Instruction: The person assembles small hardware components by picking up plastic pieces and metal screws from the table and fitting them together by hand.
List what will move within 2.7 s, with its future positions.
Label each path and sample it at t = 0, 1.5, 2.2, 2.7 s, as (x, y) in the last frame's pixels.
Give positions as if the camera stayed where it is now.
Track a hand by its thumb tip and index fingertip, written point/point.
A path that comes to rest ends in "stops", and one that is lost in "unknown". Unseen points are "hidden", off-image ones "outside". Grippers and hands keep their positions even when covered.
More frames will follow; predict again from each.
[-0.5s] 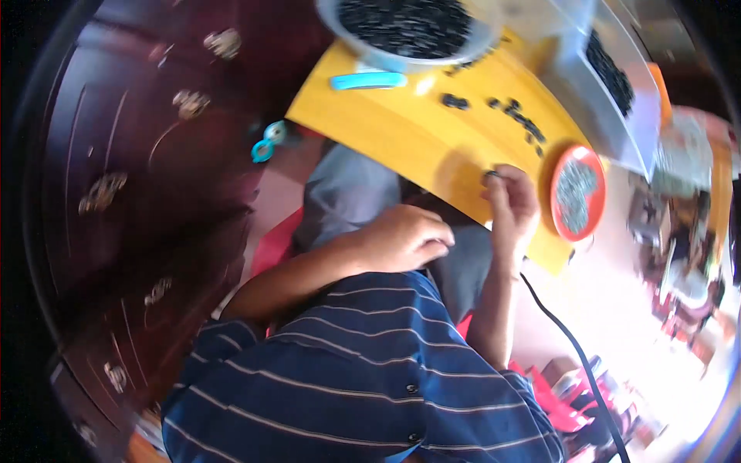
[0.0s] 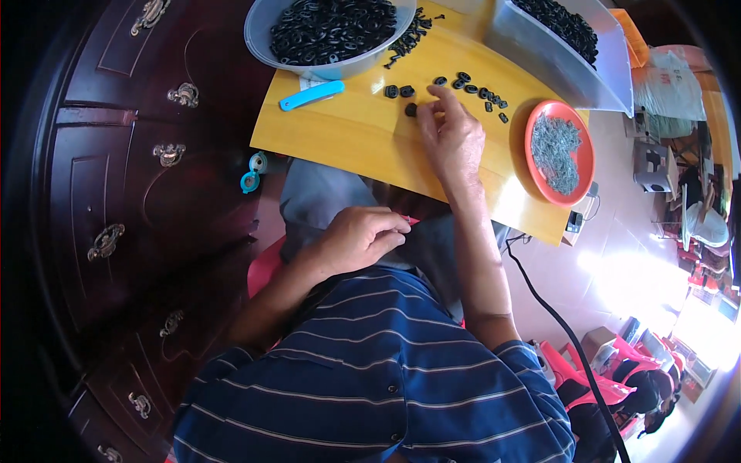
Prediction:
small metal screw: hidden (509, 157) (534, 176) hidden
left hand: (403, 238)/(407, 229) (503, 149)/(499, 143) (534, 167)/(528, 170) (532, 173)/(531, 162)
right hand: (428, 112)/(432, 101) (515, 171)/(516, 164) (548, 180)/(533, 179) (555, 187)/(554, 180)

